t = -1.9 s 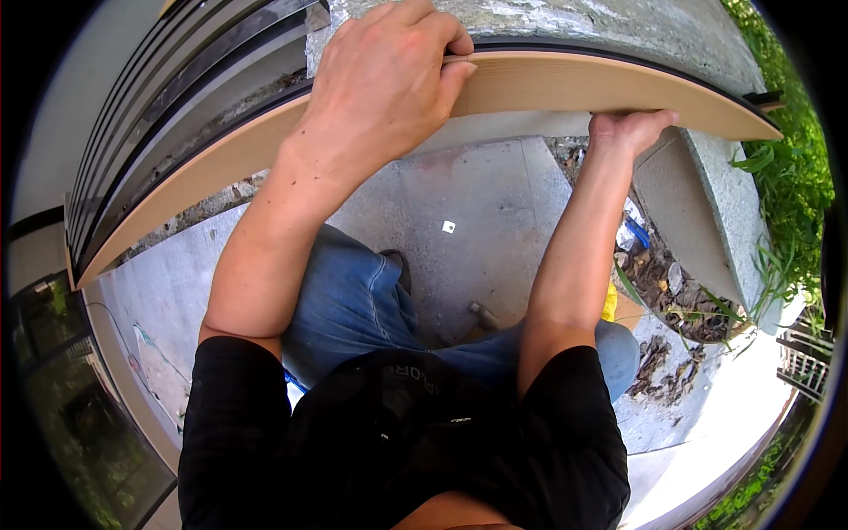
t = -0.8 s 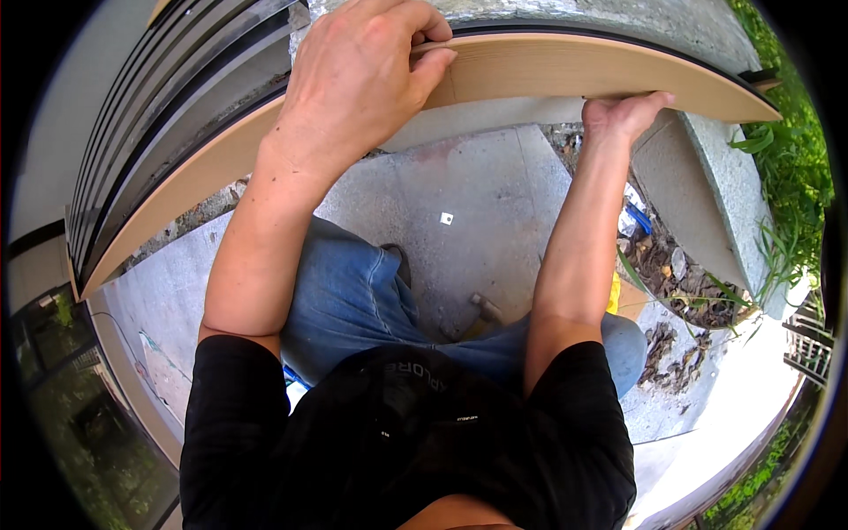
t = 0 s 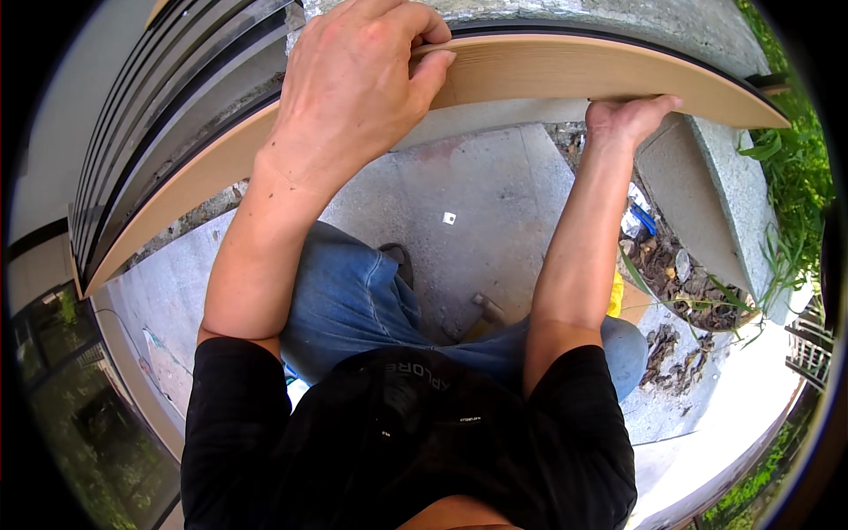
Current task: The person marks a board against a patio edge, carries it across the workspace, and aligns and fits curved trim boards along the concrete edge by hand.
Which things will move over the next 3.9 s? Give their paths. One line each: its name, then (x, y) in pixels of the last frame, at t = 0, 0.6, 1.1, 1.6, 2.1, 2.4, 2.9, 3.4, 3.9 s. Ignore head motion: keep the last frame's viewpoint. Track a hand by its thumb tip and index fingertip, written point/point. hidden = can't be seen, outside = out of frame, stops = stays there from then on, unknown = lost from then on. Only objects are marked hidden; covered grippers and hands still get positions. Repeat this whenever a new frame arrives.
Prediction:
short tan trim board with black edge: (616, 72) (634, 75) (621, 67) (615, 65) stops
left hand: (446, 59)/(430, 46) (432, 59)/(422, 48) (430, 61)/(427, 42) (439, 61)/(428, 48) (436, 62)/(422, 46) (437, 68)/(426, 48) (445, 55)/(428, 44) (446, 60)/(427, 47) (424, 54)/(410, 42)

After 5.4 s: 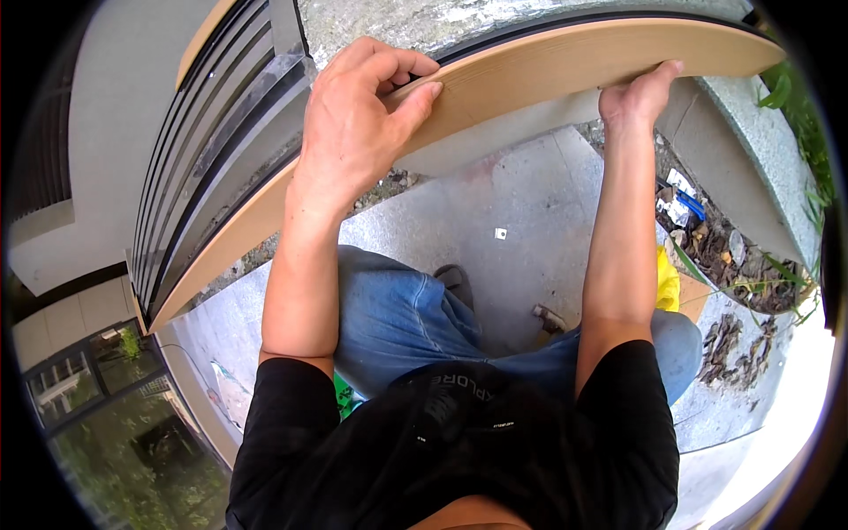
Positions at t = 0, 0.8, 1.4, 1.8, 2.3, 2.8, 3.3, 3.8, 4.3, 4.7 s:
short tan trim board with black edge: (616, 53) (605, 60) (533, 85) (567, 72) (630, 45) (626, 46) stops
left hand: (431, 92)/(427, 73) (435, 83)/(422, 71) (429, 75)/(410, 62) (418, 78)/(404, 67) (420, 81)/(410, 78) (424, 81)/(413, 77) stops
right hand: (681, 63)/(648, 36) (677, 65)/(650, 40) (673, 58)/(636, 28) (670, 59)/(629, 31) (667, 65)/(637, 41) stops

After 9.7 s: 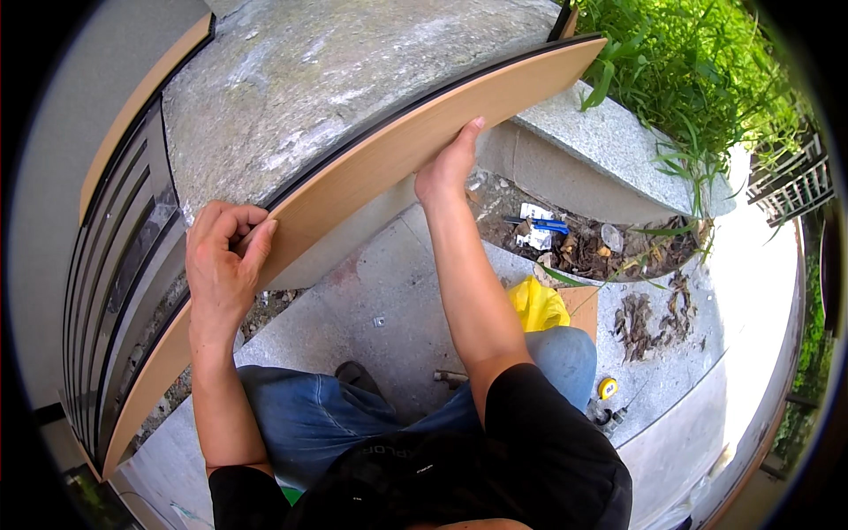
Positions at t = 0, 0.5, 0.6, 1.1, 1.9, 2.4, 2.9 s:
short tan trim board with black edge: (427, 132) (421, 133) (422, 134) (416, 137) (424, 136) (454, 142) (516, 174)
right hand: (482, 121)/(455, 107) (484, 118)/(456, 102) (486, 117)/(457, 100) (493, 116)/(459, 95) (484, 118)/(454, 103) (499, 136)/(464, 114) (505, 167)/(485, 158)

